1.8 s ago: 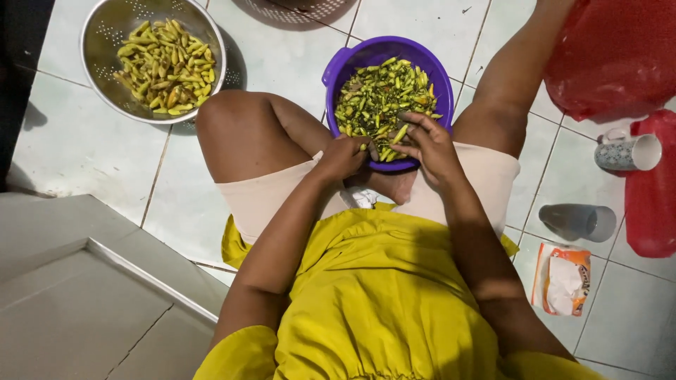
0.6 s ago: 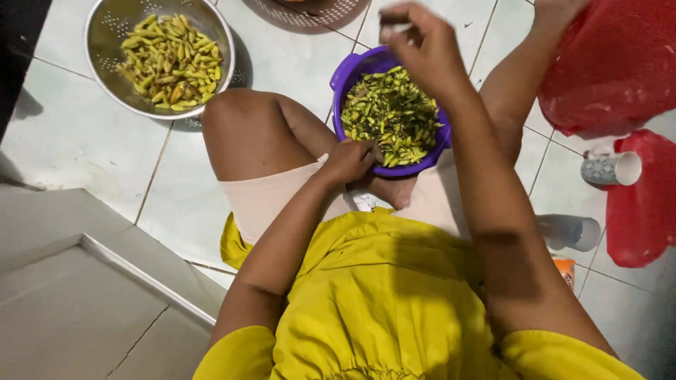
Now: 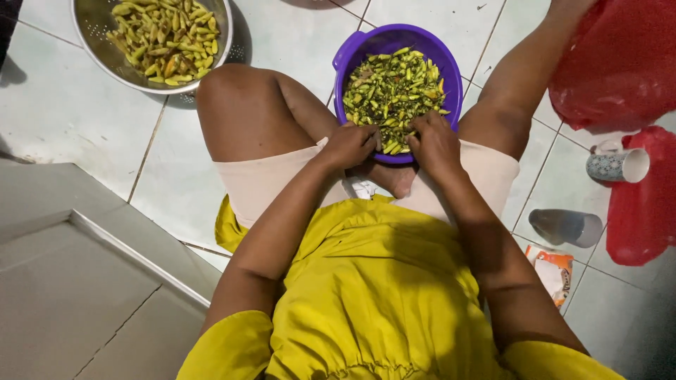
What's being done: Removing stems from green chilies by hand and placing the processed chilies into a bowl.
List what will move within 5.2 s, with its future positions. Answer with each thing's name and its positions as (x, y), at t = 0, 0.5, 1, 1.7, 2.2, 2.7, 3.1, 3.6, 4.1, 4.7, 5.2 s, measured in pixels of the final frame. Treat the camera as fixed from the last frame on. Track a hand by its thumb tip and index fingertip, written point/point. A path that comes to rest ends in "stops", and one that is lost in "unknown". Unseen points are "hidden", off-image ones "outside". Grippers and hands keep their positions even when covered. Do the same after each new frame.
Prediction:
green chili: hidden hidden (384, 132) (377, 139) stops
left hand: (375, 140)/(379, 129) (374, 138)/(377, 130) (374, 142)/(378, 135) (374, 147)/(372, 154) (374, 152)/(369, 154) (373, 150)/(374, 150) stops
right hand: (408, 140)/(410, 130) (390, 122)/(391, 115) (392, 132)/(398, 120) (385, 140)/(388, 132) (405, 121)/(410, 108) (410, 117)/(413, 112) (410, 135)/(412, 121) (403, 116)/(405, 92) (414, 134)/(413, 121) (404, 141)/(407, 124) (381, 144)/(384, 134)

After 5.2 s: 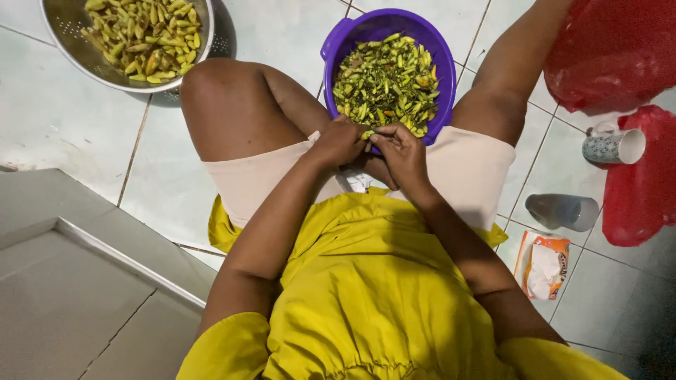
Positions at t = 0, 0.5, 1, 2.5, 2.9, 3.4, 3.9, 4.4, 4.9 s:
right hand: (372, 138)/(375, 128) (382, 136)/(381, 135) (364, 144)/(365, 127) (378, 146)/(375, 137) (376, 144)/(379, 138) (379, 142)/(377, 135) (402, 95)/(404, 85) (409, 116)/(416, 102) (379, 133)/(380, 125)

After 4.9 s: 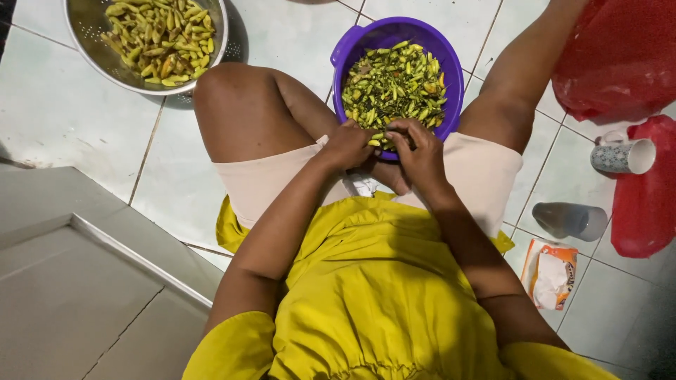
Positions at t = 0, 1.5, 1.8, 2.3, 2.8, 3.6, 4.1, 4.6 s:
right hand: (387, 136)/(389, 127) (417, 22)/(415, 18) (434, 41)/(431, 38) (409, 75)/(420, 56) (407, 125)/(413, 100) (419, 114)/(422, 103) (389, 130)/(392, 121) (380, 142)/(378, 131)

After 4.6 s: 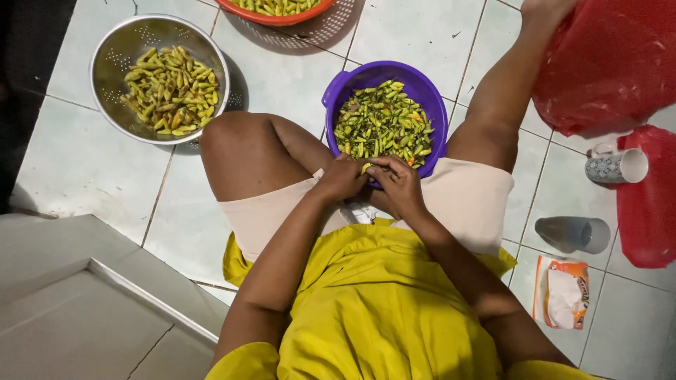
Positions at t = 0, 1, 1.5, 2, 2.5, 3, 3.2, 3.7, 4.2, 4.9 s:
green chili: (365, 168) (367, 171) (356, 71) hidden hidden hidden hidden hidden hidden hidden
green chili: hidden hidden hidden hidden hidden hidden (365, 166) (366, 169) (368, 171) (384, 120)
left hand: (365, 179)/(369, 166) (366, 177)/(368, 177) (366, 174)/(367, 177) (366, 176)/(369, 172) (368, 179)/(371, 169) (368, 177)/(370, 167) (367, 178)/(366, 167) (364, 179)/(364, 177) (363, 178)/(366, 177) (368, 178)/(360, 183)
right hand: (370, 171)/(367, 162) (383, 153)/(390, 132) (377, 83)/(377, 67) (399, 97)/(392, 92) (393, 112)/(399, 106) (386, 156)/(391, 143) (369, 171)/(374, 165) (372, 177)/(374, 172) (383, 165)/(381, 164) (380, 130)/(377, 115)

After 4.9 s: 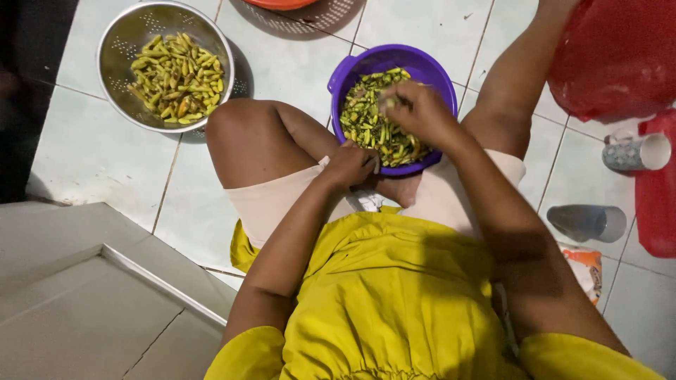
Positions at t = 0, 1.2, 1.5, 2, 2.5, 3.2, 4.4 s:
left hand: (374, 164)/(367, 169) (374, 164)/(379, 156) (375, 162)/(373, 160) (374, 162)/(371, 160) (371, 166)/(360, 164) (373, 166)/(366, 167) (373, 166)/(371, 163)
right hand: (386, 113)/(382, 98) (408, 108)/(412, 86) (404, 137)/(404, 116) (395, 139)/(397, 126) (383, 149)/(381, 142) (418, 136)/(416, 125) (382, 167)/(380, 158)

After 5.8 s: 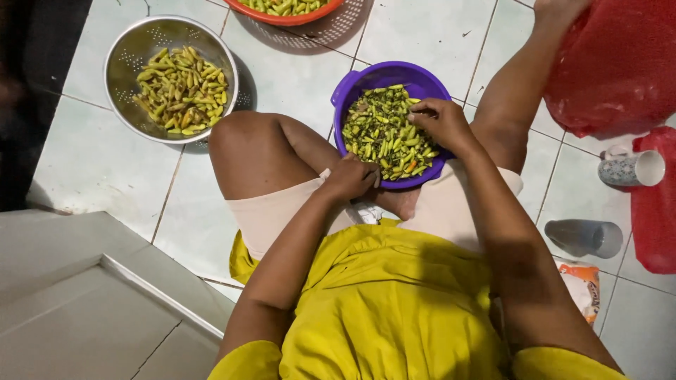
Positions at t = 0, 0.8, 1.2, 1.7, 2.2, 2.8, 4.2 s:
green chili: hidden hidden (368, 171) (372, 172) (370, 171) (359, 163) (337, 153)
left hand: (375, 177)/(377, 171) (374, 175)/(375, 171) (371, 179)/(363, 179) (370, 180)/(369, 178) (368, 178)/(374, 175) (361, 173)/(368, 165) (371, 170)/(374, 173)
right hand: (412, 120)/(412, 111) (402, 153)/(402, 143) (374, 172)/(371, 163) (379, 171)/(378, 166) (410, 145)/(407, 131) (395, 150)/(395, 128) (358, 158)/(346, 148)

